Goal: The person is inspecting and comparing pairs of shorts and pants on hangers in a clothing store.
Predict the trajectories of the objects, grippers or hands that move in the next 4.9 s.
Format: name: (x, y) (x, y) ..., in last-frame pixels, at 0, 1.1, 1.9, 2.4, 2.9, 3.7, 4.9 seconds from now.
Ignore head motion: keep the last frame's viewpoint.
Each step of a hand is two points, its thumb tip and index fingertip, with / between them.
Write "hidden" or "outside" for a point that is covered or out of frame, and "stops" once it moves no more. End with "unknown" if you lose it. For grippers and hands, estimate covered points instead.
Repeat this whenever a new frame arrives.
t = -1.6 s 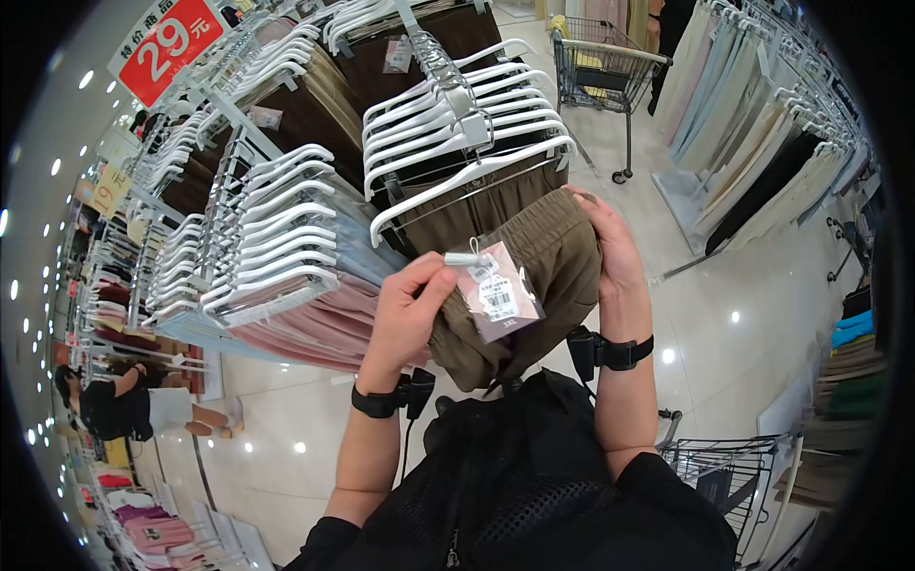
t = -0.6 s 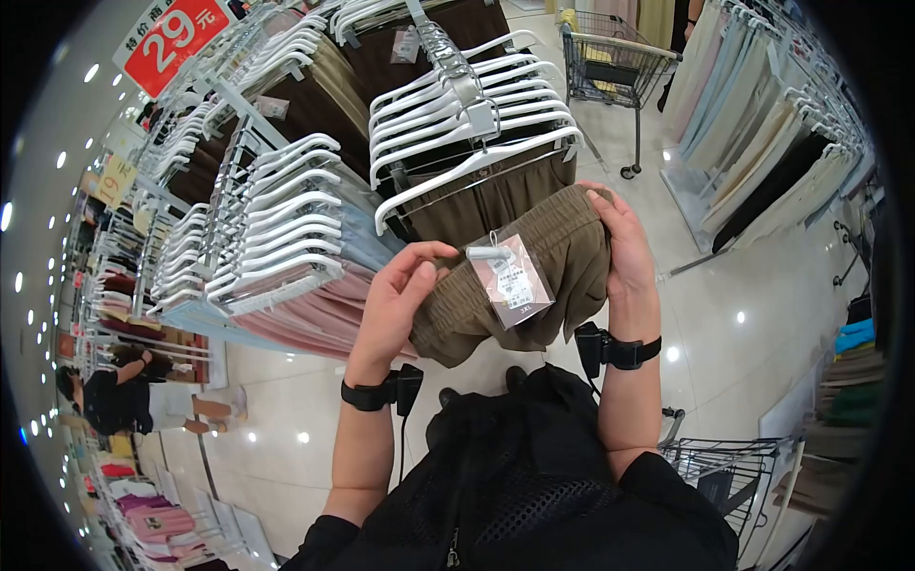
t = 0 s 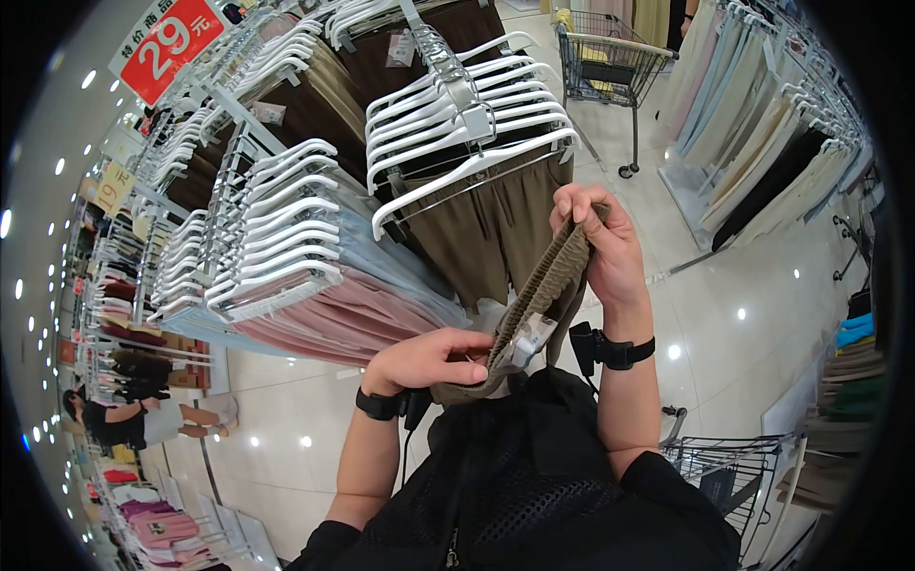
olive brown pants: (536, 311) (483, 323) (431, 302) (439, 307) (465, 285) (456, 289) (413, 350)
left hand: (487, 373)/(506, 348) (500, 339)/(499, 262) (394, 270)/(399, 253) (353, 275)/(338, 256) (335, 271)/(350, 253) (367, 297)/(376, 278) (361, 322)/(356, 316)
right hand: (583, 204)/(577, 214) (445, 337)/(456, 329) (478, 351)/(483, 297) (524, 280)/(511, 253) (587, 205)/(566, 175) (561, 242)/(548, 212) (516, 274)/(517, 266)

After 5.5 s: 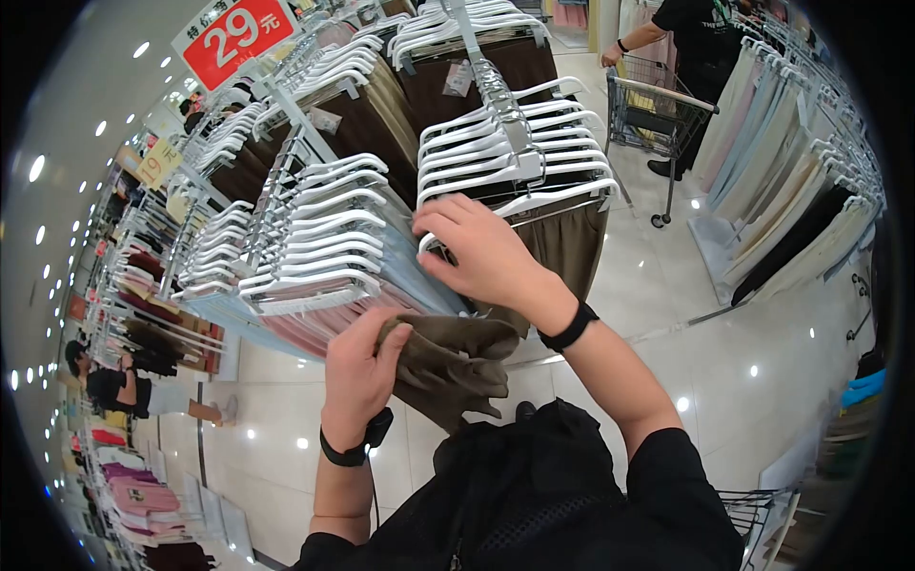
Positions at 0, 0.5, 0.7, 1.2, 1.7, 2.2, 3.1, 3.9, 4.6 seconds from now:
olive brown pants: (446, 364) (431, 351) (471, 343) (476, 357) (444, 390) (440, 375) (491, 356) (488, 334) (446, 346)
white clip hanger: (522, 204) (519, 204) (519, 204) (519, 204) (525, 206) (531, 191) (507, 294) (522, 267) (452, 265)
left hand: (407, 319)/(400, 311) (338, 276)/(348, 285) (353, 285)/(364, 294) (387, 338)/(387, 331) (432, 362)/(430, 366) (420, 352)/(425, 345) (461, 315)/(455, 312) (455, 287)/(451, 278) (330, 323)/(346, 309)
right hand: (435, 254)/(427, 222) (514, 323)/(512, 310) (551, 306)/(551, 304) (526, 311)/(534, 311) (436, 253)/(436, 237) (433, 186)/(439, 173) (508, 298)/(501, 284) (664, 286)/(655, 280) (537, 298)/(530, 287)

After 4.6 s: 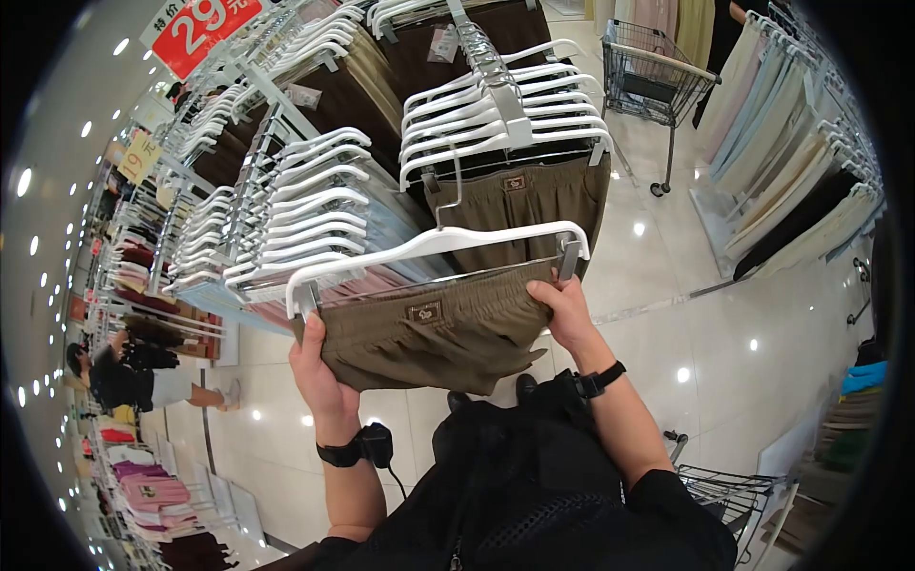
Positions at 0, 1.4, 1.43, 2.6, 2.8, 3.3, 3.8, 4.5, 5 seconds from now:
olive brown pants: (433, 333) (480, 367) (480, 368) (472, 366) (485, 374) (480, 377) stops
white clip hanger: (439, 243) (497, 313) (497, 313) (480, 302) (493, 314) (484, 308) (482, 309) (487, 316) (490, 317)
left hand: (308, 315)/(325, 297) (446, 331)/(442, 301) (453, 335)/(451, 302) (457, 291)/(464, 301) (472, 303)/(477, 316) (463, 296)/(466, 311) (464, 294)/(463, 316) (469, 306)/(469, 316) (483, 317)/(475, 322)
right hand: (532, 277)/(524, 265) (493, 334)/(502, 335) (491, 336)/(499, 336) (496, 327)/(499, 330) (524, 302)/(523, 317) (506, 345)/(517, 344) (503, 330)/(508, 330) stops

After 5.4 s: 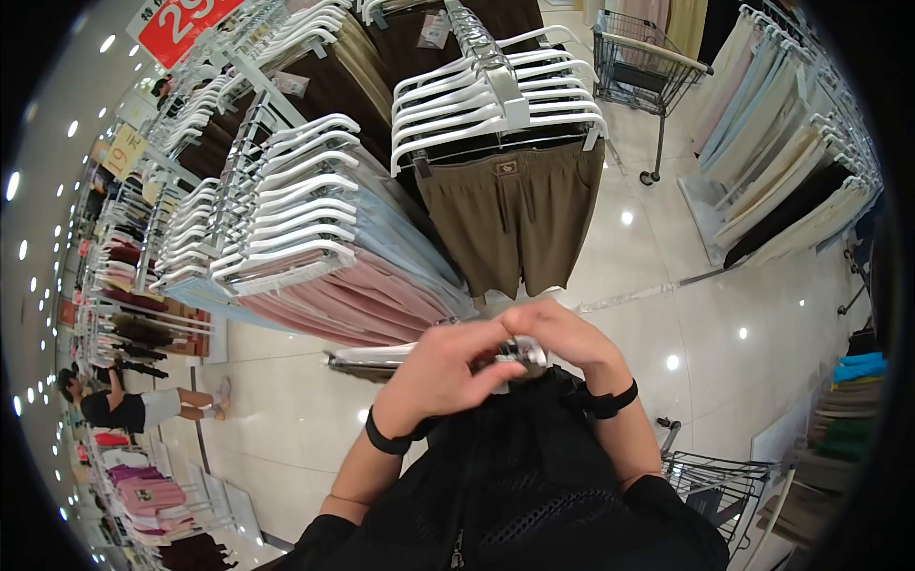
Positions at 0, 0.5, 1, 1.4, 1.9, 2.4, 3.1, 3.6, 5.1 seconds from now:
olive brown pants: (375, 373) (425, 360) (426, 372) (416, 405) (402, 423) (376, 486) outside outside outside
white clip hanger: (407, 353) (406, 333) (335, 365) (293, 408) (276, 480) (271, 551) outside outside outside
left hand: (522, 374)/(519, 345) (495, 374)/(475, 358) (263, 425)/(231, 416) (247, 493)/(267, 467) (269, 551)/(272, 546) outside outside unknown
right hand: (505, 319)/(491, 340) (488, 333)/(469, 316) (422, 320)/(391, 305) (315, 342)/(289, 327) (250, 418)/(252, 406) (218, 508)/(222, 503) (272, 513)/(276, 513) (267, 529)/(272, 531) (267, 557)/(272, 560)

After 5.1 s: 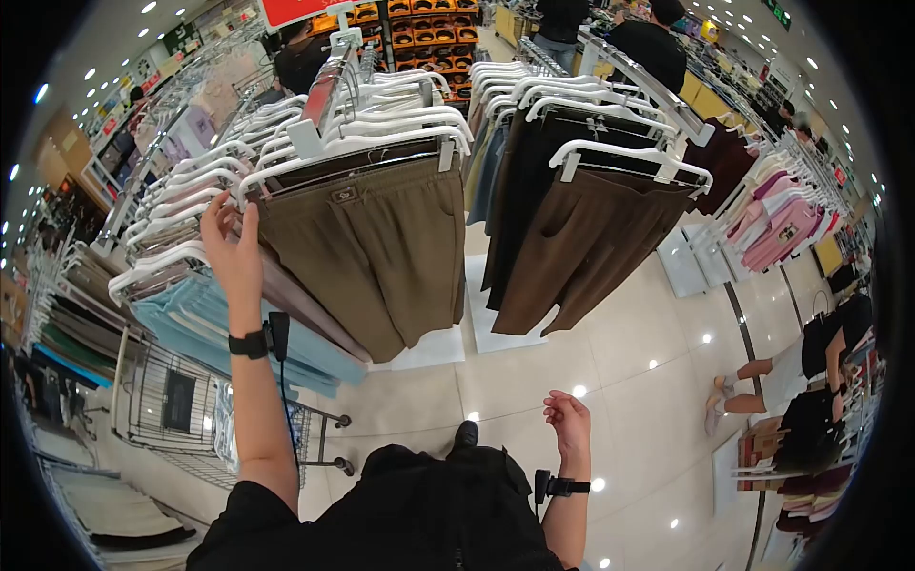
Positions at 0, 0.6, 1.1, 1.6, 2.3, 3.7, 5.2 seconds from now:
olive brown pants: (372, 250) (389, 243) (389, 243) (389, 243) (389, 243) (389, 243) hidden
left hand: (247, 202)/(230, 190) outside unknown
right hand: (558, 396)/(551, 390) (508, 395)/(500, 393) (466, 421)/(456, 421) (424, 432)/(415, 433) (409, 422)/(402, 425) (331, 552)/(333, 554) outside

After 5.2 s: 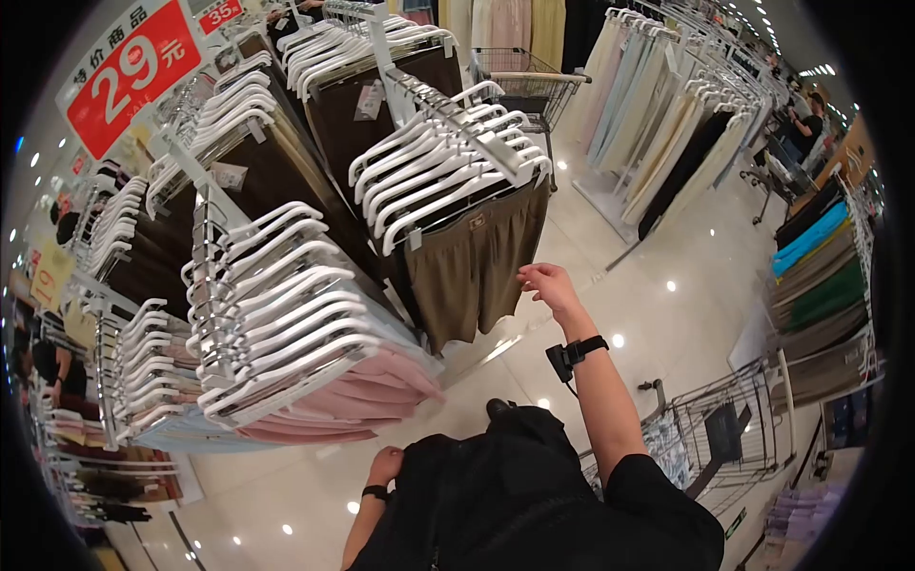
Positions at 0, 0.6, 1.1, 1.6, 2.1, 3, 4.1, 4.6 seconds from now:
olive brown pants on white hanger: (475, 264) (475, 264) (477, 268) (482, 287) (489, 309) (490, 311) (572, 329) (578, 318)
left hand: (401, 448)/(401, 449) (440, 297)/(398, 278) (446, 292)/(442, 294) (487, 314)/(464, 307) (496, 357)/(484, 353) (524, 392)/(509, 373) (513, 424)/(500, 401) (541, 430)/(532, 406)
right hand: (527, 270)/(518, 270) (528, 232)/(541, 205) (535, 234)/(549, 209) (533, 254)/(524, 247) (538, 333)/(528, 320) (536, 392)/(530, 379) (606, 197)/(607, 226) (623, 203)/(621, 230)

